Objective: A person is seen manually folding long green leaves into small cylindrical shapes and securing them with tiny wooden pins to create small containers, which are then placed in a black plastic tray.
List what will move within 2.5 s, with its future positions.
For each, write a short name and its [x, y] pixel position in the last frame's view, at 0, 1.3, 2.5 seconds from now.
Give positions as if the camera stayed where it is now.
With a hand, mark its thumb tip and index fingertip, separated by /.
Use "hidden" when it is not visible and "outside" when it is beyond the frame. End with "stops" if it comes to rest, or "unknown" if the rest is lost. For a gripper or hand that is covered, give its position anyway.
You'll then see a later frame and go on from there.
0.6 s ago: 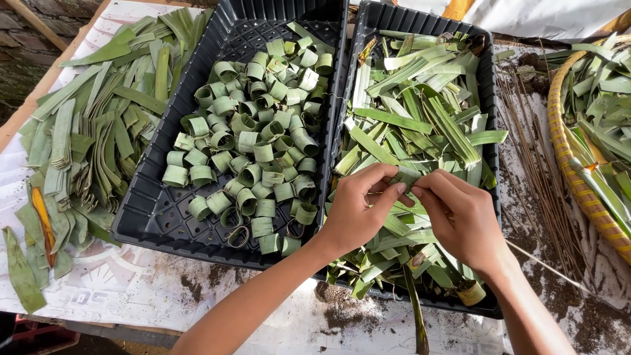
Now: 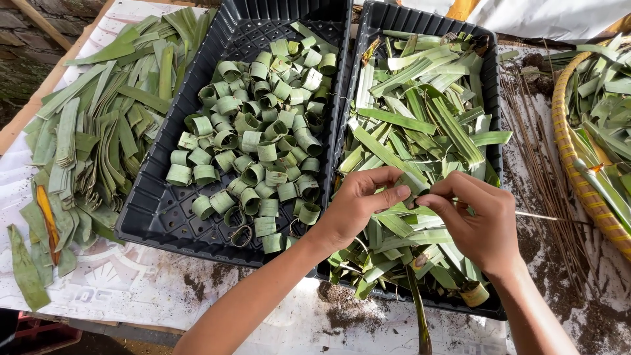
rolled green leaf cylinder: [412, 186] [386, 165] hidden
long thin wooden stick: [527, 215] [520, 244] [467, 217]
left hand: [409, 190]/[418, 192] [375, 162]/[376, 159] [297, 166]/[293, 133]
right hand: [419, 198]/[429, 203] [396, 177]/[387, 174] [329, 176]/[322, 164]

